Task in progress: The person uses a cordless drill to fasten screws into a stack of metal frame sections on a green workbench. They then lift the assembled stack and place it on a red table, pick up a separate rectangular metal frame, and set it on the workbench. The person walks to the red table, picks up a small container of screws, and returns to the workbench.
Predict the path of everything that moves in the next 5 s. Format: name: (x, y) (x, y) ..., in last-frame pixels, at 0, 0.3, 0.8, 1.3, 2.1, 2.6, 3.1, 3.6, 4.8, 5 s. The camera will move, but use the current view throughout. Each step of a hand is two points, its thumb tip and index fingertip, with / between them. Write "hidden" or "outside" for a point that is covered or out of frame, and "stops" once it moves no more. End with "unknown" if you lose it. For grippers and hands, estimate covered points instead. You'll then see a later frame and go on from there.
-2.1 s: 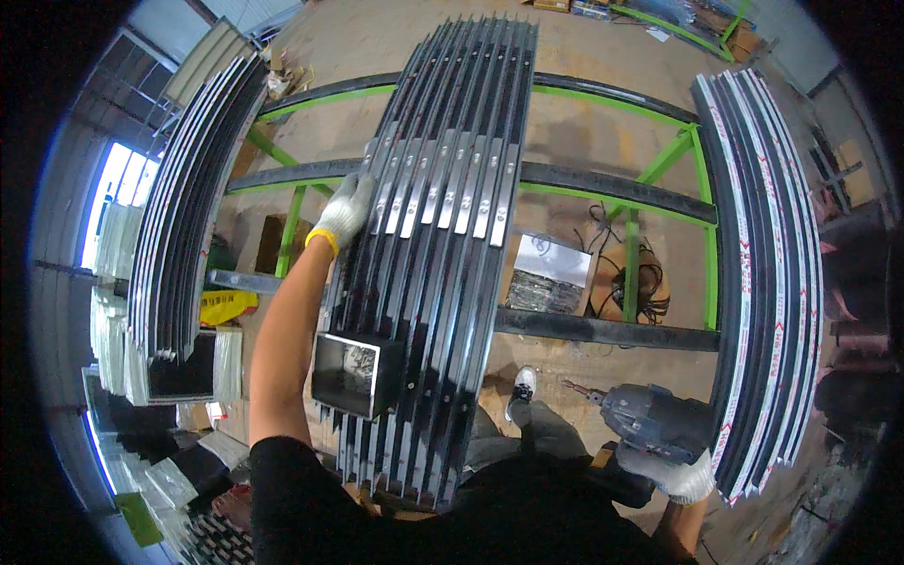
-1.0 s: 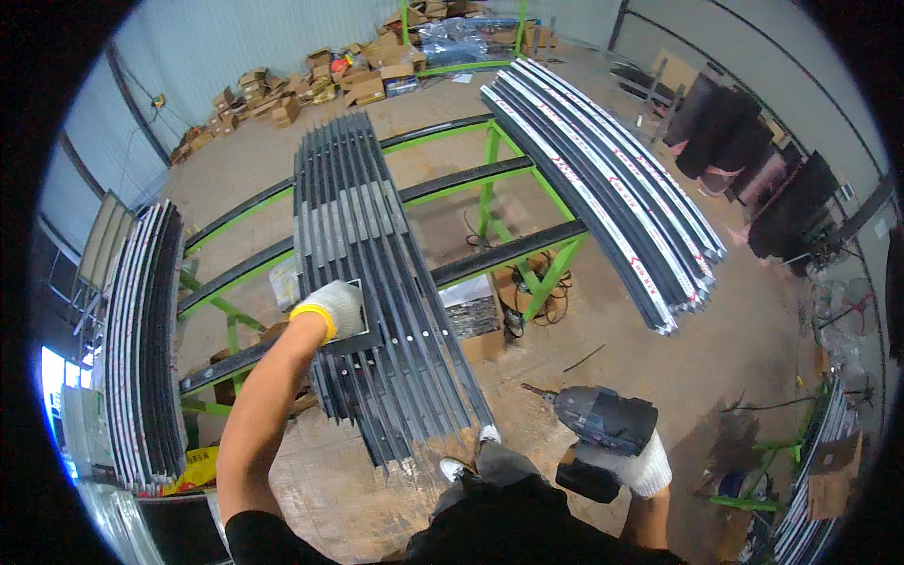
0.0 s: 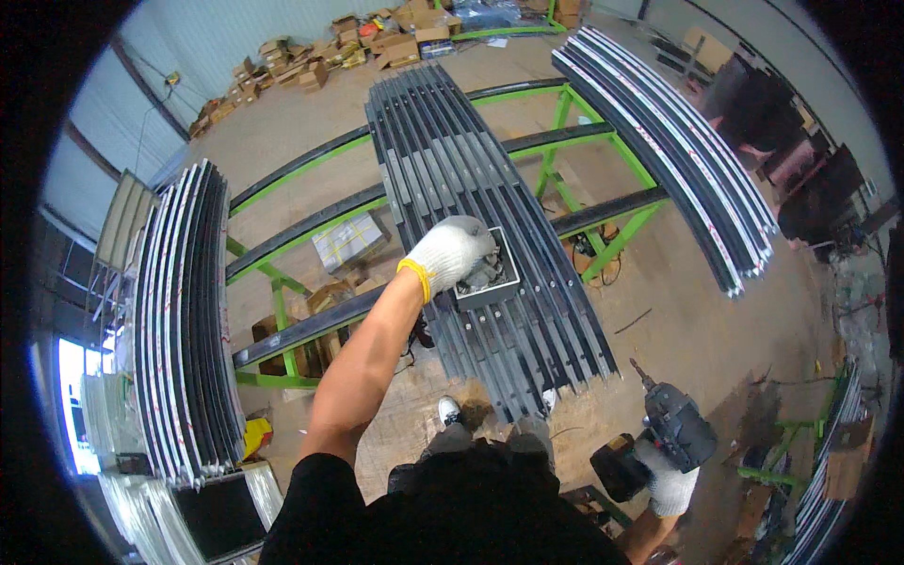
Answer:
cordless drill: (672, 428) (656, 463) (670, 440) (625, 408) (447, 193) (469, 162) (444, 174) (429, 176) (412, 131) (410, 131)
left hand: (491, 242)/(486, 252) (494, 238)/(500, 239) (468, 228)/(478, 227) (392, 242)/(405, 234) (337, 219)/(345, 217) (354, 204)/(367, 201) (356, 179)/(367, 180) (347, 174)/(359, 175) (393, 174)/(394, 179) (383, 131)/(392, 133)
right hand: (645, 442)/(651, 422) (628, 470)/(636, 452) (638, 453)/(649, 435) (573, 427)/(601, 382) (460, 221)/(434, 180) (485, 181)/(465, 153) (461, 194)/(454, 142) (437, 198)/(429, 164) (430, 135)/(440, 133) (427, 135)/(437, 135)

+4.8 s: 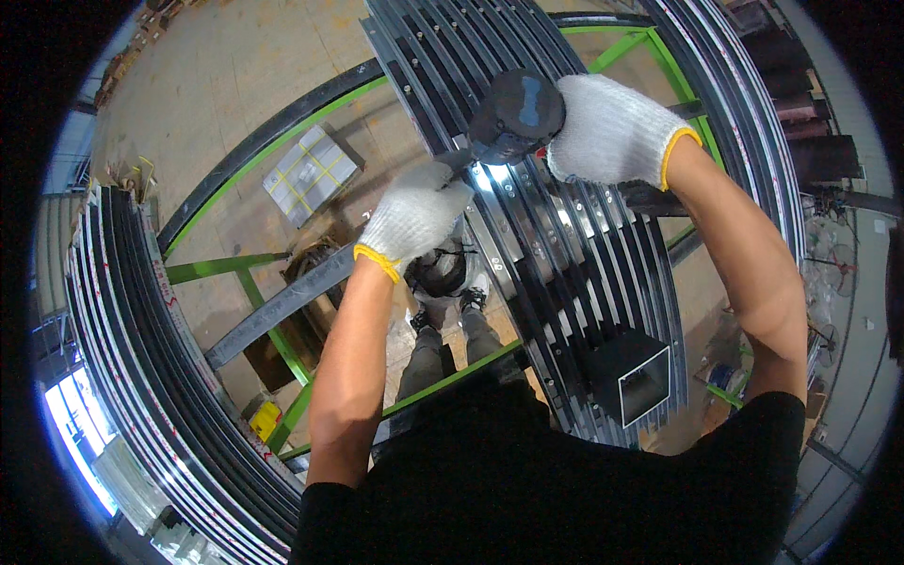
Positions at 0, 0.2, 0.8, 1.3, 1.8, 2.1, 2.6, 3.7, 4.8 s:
cordless drill: (514, 116) (509, 114) (513, 130) (516, 115) (579, 205) (562, 251) (574, 246) (506, 163) (499, 167)
left hand: (464, 183)/(454, 177) (465, 118)/(466, 110) (499, 101)/(521, 77) (413, 157)/(421, 144) (394, 225)/(401, 204) (413, 247)/(405, 221) (413, 233)/(424, 212) (475, 219)/(449, 226) (484, 222)/(460, 233)
right hand: (567, 148)/(571, 135) (557, 143)/(563, 135) (552, 144)/(553, 122) (568, 139)/(571, 118) (601, 267)/(591, 195) (581, 313)/(591, 223) (587, 302)/(588, 239) (561, 187)/(563, 177) (545, 183)/(547, 166)

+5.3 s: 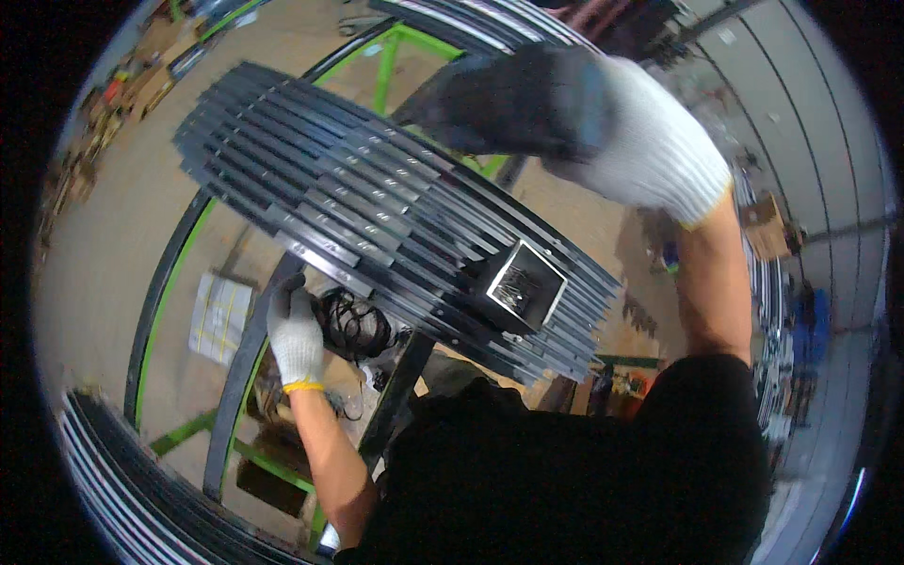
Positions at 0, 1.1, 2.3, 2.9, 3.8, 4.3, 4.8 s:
cordless drill: (511, 105) (660, 415) (682, 491) (684, 478) hidden hidden hidden
square metal screw container: (520, 287) (520, 287) (681, 430) (690, 448) hidden hidden hidden
stack of dark metal profiles: (381, 219) (381, 219) (381, 219) (381, 219) (399, 201) (415, 191) (422, 189)
left hand: (303, 293)/(306, 281) (439, 209)/(424, 189) (683, 416)/(679, 412) (687, 430)/(685, 421) (421, 214)/(368, 245) (433, 214)/(379, 240) (431, 216)/(387, 232)
right hand: (549, 162)/(541, 102) (641, 430)/(644, 424) (676, 474)/(677, 484) (663, 452)/(660, 452) (609, 248)/(617, 222) (590, 233)/(596, 228) (595, 235)/(602, 220)

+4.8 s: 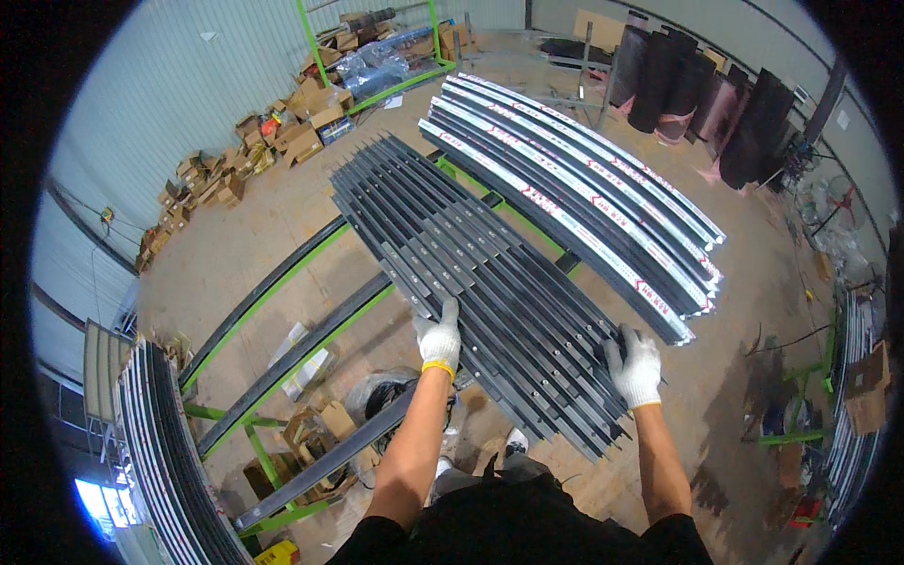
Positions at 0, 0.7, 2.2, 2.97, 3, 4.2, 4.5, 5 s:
stack of dark metal profiles: (473, 282) (488, 262) (526, 238) stops
long metal profile with printed white film: hidden hidden (395, 340) (389, 309) (389, 311) (371, 351) (383, 372) (490, 462)
long metal profile with printed white film: hidden hidden hidden (208, 478) (207, 477) (240, 437) (228, 420) hidden
left hand: (451, 301)/(424, 308) (450, 290)/(444, 298) (365, 342)/(354, 346) (266, 554)/(232, 547) (265, 555)/(231, 546) (303, 530)/(282, 517) (299, 517)/(291, 510) (523, 513)/(521, 500)
right hand: (611, 343)/(624, 328) (578, 363)/(578, 343) (544, 409)/(542, 400) (461, 427)/(463, 375) (461, 429)/(461, 379) (436, 467)/(440, 437) (438, 450)/(454, 423) (615, 495)/(578, 487)

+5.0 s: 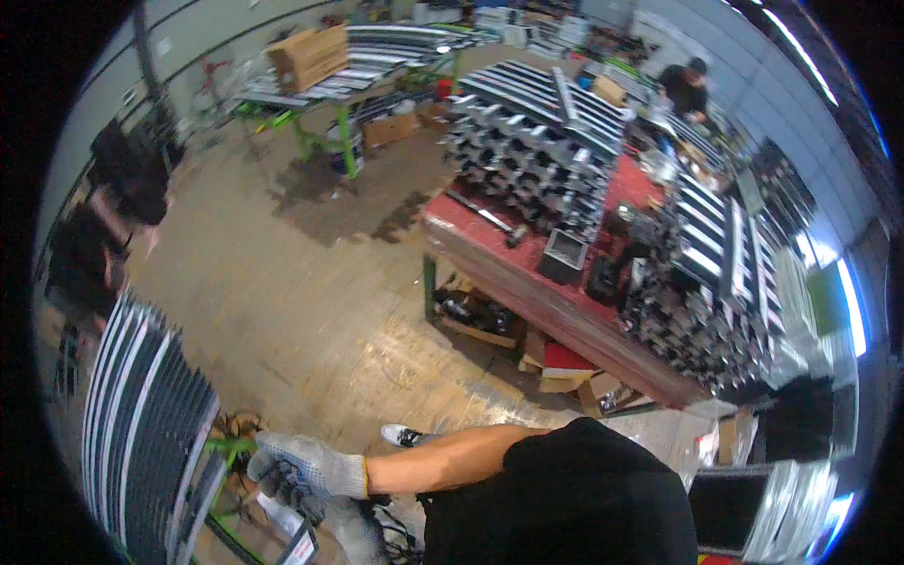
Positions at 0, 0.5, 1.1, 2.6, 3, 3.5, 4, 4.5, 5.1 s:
left hand: (350, 489)/(346, 487) (400, 405)/(400, 407) (407, 303)/(411, 319) (359, 71)/(386, 69) (405, 52)/(412, 54) (427, 52)/(452, 55) (416, 72)/(464, 41) (391, 169)/(412, 173) (526, 309)/(532, 310)
right hand: (257, 434)/(254, 472) (326, 329)/(321, 329) (370, 244)/(382, 250) (359, 122)/(364, 127) (388, 94)/(396, 100) (397, 83)/(398, 95) (392, 81)/(398, 85) (377, 161)/(394, 163) (464, 285)/(469, 292)

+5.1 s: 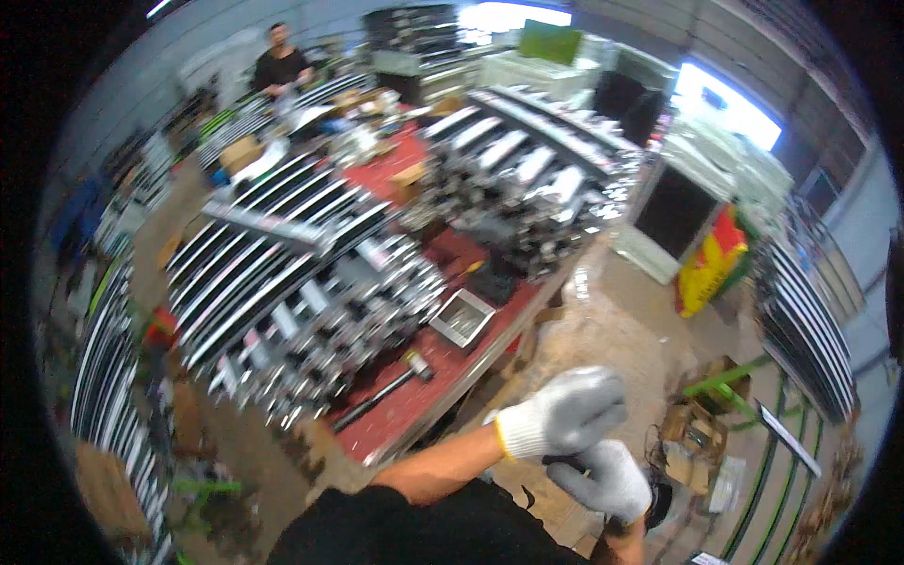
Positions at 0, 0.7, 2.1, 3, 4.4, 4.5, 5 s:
short metal profile with corner connectors: hidden (571, 105) (746, 406) (711, 510) (716, 515) stops
left hand: (614, 412)/(612, 405) (569, 245)/(569, 245) (704, 404)/(711, 396) outside outside outside outside
right hand: (559, 465)/(559, 458) (568, 134)/(574, 132) (716, 420)/(712, 432) (678, 537)/(665, 536) (687, 541)/(677, 536) (688, 542)/(678, 537) (682, 541)/(667, 540)

